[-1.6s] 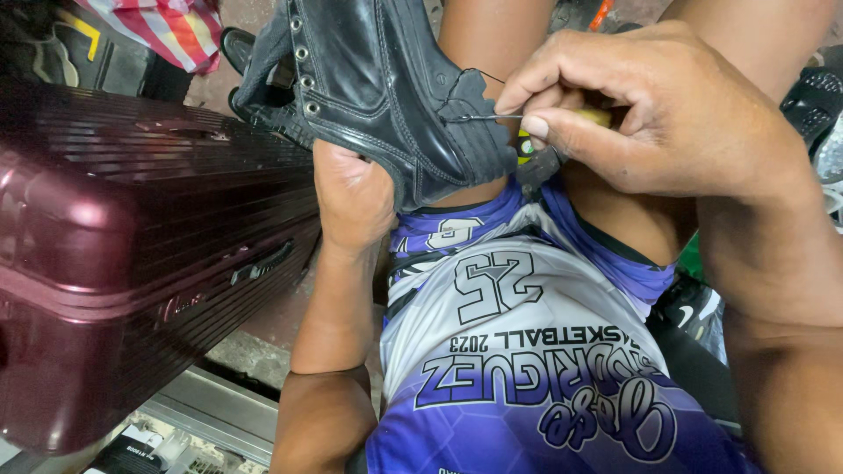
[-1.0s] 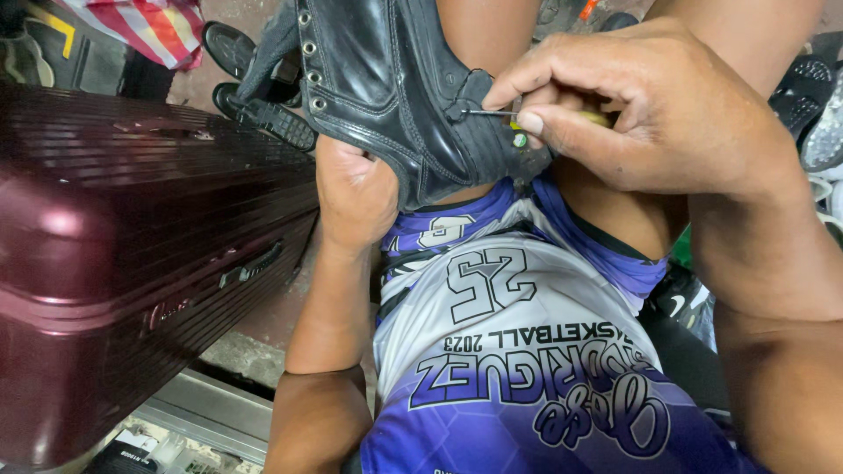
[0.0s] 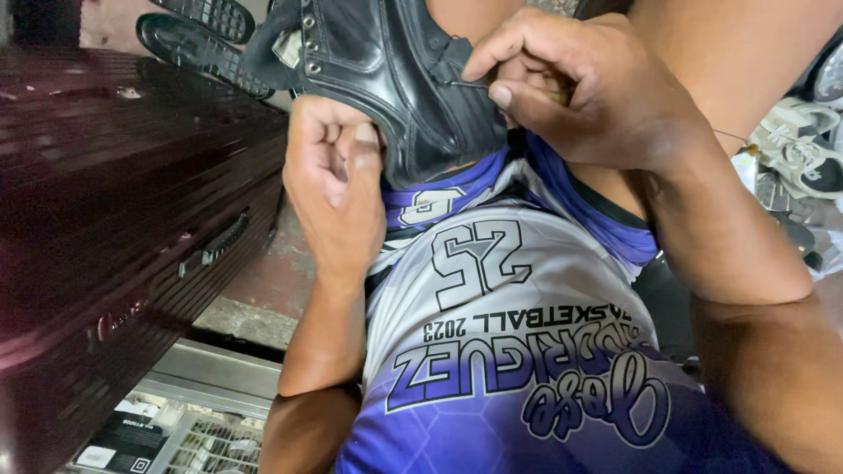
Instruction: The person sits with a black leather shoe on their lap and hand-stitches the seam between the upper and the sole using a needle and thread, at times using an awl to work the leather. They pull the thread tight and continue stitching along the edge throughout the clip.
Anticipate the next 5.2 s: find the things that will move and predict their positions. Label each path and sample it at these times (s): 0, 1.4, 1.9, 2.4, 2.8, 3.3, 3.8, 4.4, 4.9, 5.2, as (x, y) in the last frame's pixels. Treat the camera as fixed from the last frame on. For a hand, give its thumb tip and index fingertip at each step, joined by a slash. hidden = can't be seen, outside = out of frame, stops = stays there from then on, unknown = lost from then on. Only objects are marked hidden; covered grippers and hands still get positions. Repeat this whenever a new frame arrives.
black leather shoe: (389, 68) (405, 27) (408, 16) (409, 19) (416, 10) (415, 10) (416, 6) (410, 8) (427, 18) (416, 19)
stitching awl with yellowish handle: (533, 90) (509, 75) (503, 82) (505, 87) (509, 89) (509, 81) (504, 75) (491, 94) (502, 95) (509, 96)
black thread: (727, 134) hidden hidden hidden (666, 105) hidden hidden hidden hidden hidden
left hand: (373, 124)/(361, 130) (464, 86)/(459, 79) (476, 98)/(471, 66) (476, 90)/(482, 75) (484, 94)/(489, 62) (483, 81)/(482, 66) (482, 75)/(482, 56) (478, 83)/(474, 81) (499, 96)/(500, 85) (487, 92)/(491, 75)
right hand: (496, 94)/(481, 77) (528, 73)/(509, 56) (540, 84)/(511, 82) (538, 88)/(519, 87) (544, 80)/(522, 101) (533, 83)/(521, 98) (516, 87)/(534, 94) (525, 105)/(525, 95) (523, 110)/(520, 105) (506, 95)/(503, 78)

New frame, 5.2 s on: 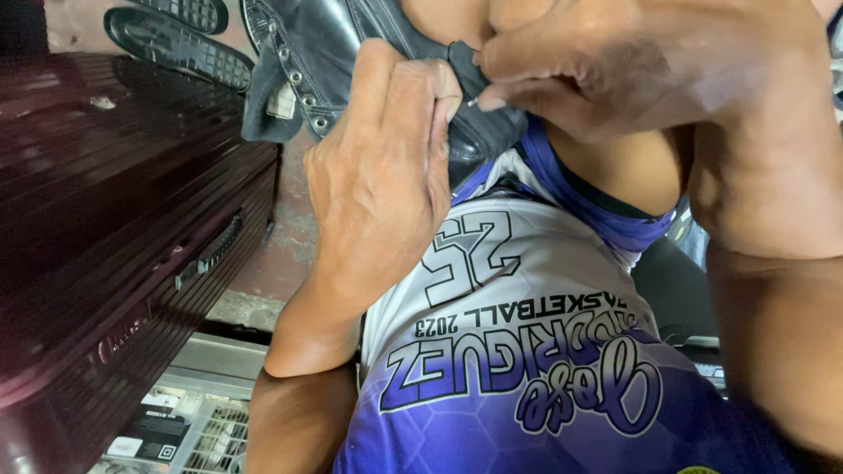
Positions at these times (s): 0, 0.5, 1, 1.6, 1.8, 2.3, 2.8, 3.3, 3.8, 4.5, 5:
black leather shoe: (358, 36) (363, 27) (362, 35) (365, 60) (367, 61) outside (638, 21) (600, 20) (582, 37) (591, 29) (726, 106)
stitching awl with yellowish handle: (474, 101) (465, 125) (494, 101) (530, 71) (531, 73) outside hidden hidden hidden (807, 103) outside
black thread: hidden hidden (711, 134) (687, 135) (551, 33) outside outside (780, 22) (648, 21) (733, 98) (825, 106)
left hand: (447, 105)/(448, 89) (444, 93)/(447, 78) (408, 79)/(408, 81) (367, 154)/(335, 148) (387, 132)/(353, 131) (609, 85)/(603, 2) outside (547, 36)/(561, 17) (535, 66)/(548, 38) (543, 61)/(550, 31) (840, 6)/outside
right hand: (471, 101)/(466, 83) (480, 106)/(477, 102) (442, 119)/(443, 72) (424, 99)/(433, 56) (444, 90)/(447, 64) (790, 13)/outside outside (666, 108)/(699, 48) (674, 38)/(681, 10) (807, 17)/(771, 36) (830, 23)/(803, 38)

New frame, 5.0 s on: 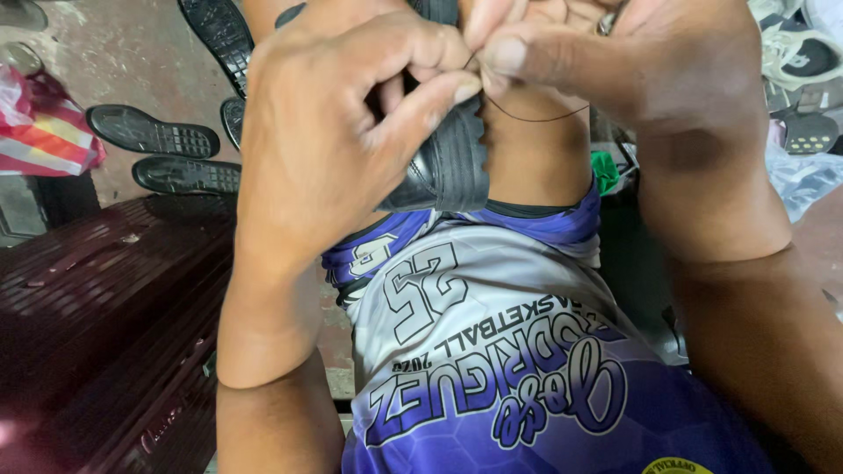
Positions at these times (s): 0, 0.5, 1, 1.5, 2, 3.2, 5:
black leather shoe: (441, 145) (406, 113) (406, 113) (406, 113) (406, 113) (425, 122) (415, 131)
stitching awl with yellowish handle: (606, 24) (560, 21) (517, 18) (516, 23) (522, 32) (511, 64) hidden
black thread: (527, 118) (404, 30) (401, 29) (400, 19) (402, 31) (426, 103) (413, 66)
left hand: (459, 67)/(438, 53) (371, 21)/(367, 34) (357, 40)/(356, 37) (371, 31)/(368, 42) (362, 57)/(358, 55) (412, 122)/(403, 106) (396, 66)/(376, 85)
right hand: (517, 57)/(518, 68) (420, 33)/(421, 45) (424, 38)/(430, 37) (424, 45)/(426, 31) (439, 49)/(444, 43) (456, 78)/(441, 70) (440, 64)/(444, 49)

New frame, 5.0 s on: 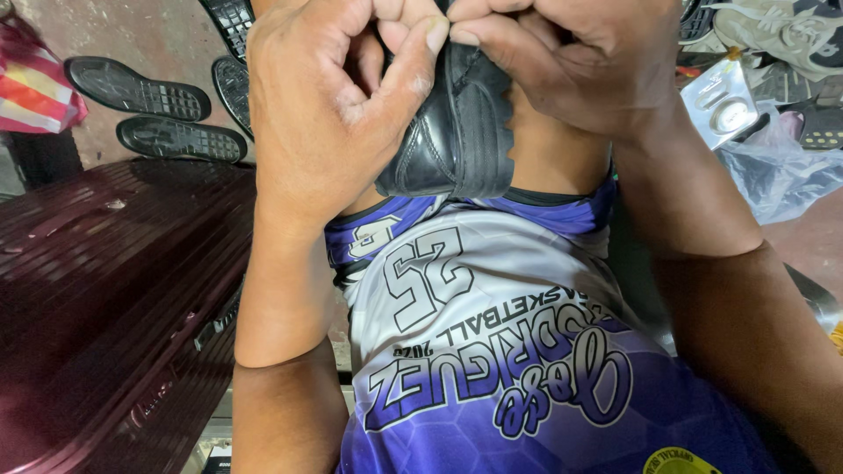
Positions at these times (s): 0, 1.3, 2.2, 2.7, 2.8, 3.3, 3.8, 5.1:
black leather shoe: (445, 105) (448, 105) (458, 120) (461, 120) (460, 118) (463, 120) (432, 126) (432, 126)
black thread: (448, 26) (453, 93) (457, 100) (460, 106) (460, 105) (458, 101) (435, 82) hidden
left hand: (431, 25)/(405, 48) (427, 117)/(415, 97) (436, 123)/(429, 105) (434, 131)/(428, 114) (436, 132)/(429, 115) (431, 130)/(427, 109) (395, 111)/(390, 93) (466, 133)/(473, 70)
right hand: (476, 27)/(483, 9) (480, 86)/(483, 75) (484, 102)/(474, 87) (482, 99)/(478, 95) (485, 96)/(479, 89) (481, 102)/(468, 93) (485, 83)/(482, 75) unknown

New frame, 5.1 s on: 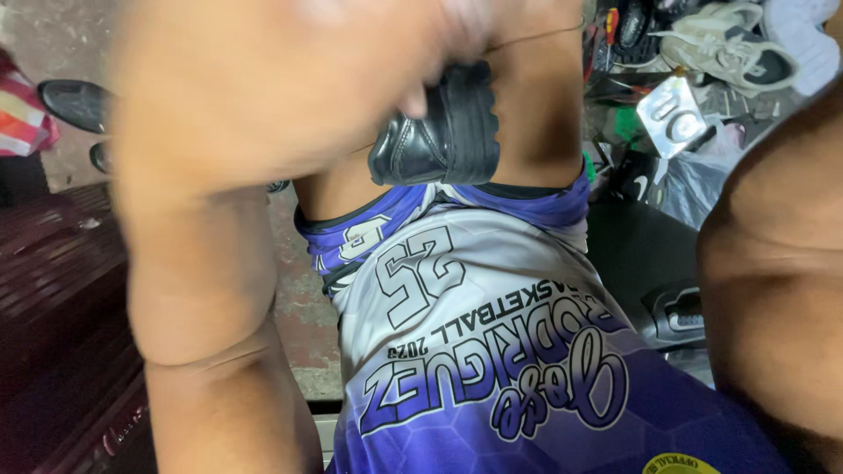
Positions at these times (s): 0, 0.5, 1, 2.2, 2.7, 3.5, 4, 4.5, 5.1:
black leather shoe: (437, 121) (437, 121) (440, 79) (458, 66) (454, 80) (456, 85) (459, 78) stops
stitching awl with yellowish handle: hidden hidden hidden (600, 31) (554, 31) (560, 25) stops
black thread: hidden hidden hidden (477, 58) (454, 60) (467, 51) (471, 50) (475, 40) (474, 37)

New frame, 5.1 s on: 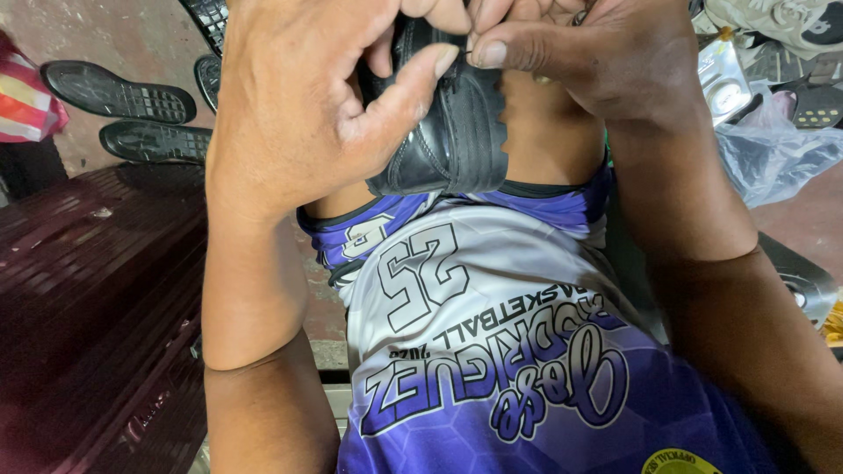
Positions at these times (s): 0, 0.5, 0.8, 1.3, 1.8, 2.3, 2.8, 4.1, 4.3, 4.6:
black leather shoe: (445, 105) (445, 105) (445, 105) (445, 105) (456, 124) (448, 112) (449, 113) (441, 112) (441, 116) (451, 118)
stitching awl with yellowish handle: (577, 20) (577, 17) (576, 27) (571, 46) (585, 51) (592, 49) (567, 53) hidden hidden hidden
black thread: (468, 45) (471, 56) (465, 50) (454, 51) (466, 48) (460, 68) (450, 76) (443, 79) (443, 85) (448, 108)
left hand: (422, 68)/(413, 42) (432, 71)/(436, 61) (414, 67)/(425, 57) (404, 80)/(386, 43) (432, 109)/(426, 90) (413, 109)/(406, 105) (414, 101)/(412, 88) (420, 89)/(410, 84) (418, 96)/(405, 91) (425, 136)/(421, 121)
right hand: (478, 51)/(492, 37) (487, 55)/(505, 47) (479, 65)/(504, 49) (475, 56)/(479, 46) (488, 52)/(497, 45) (500, 48)/(515, 53) (484, 62)/(487, 53) (475, 82)/(498, 63) (477, 95)/(484, 66) (472, 91)/(502, 74)

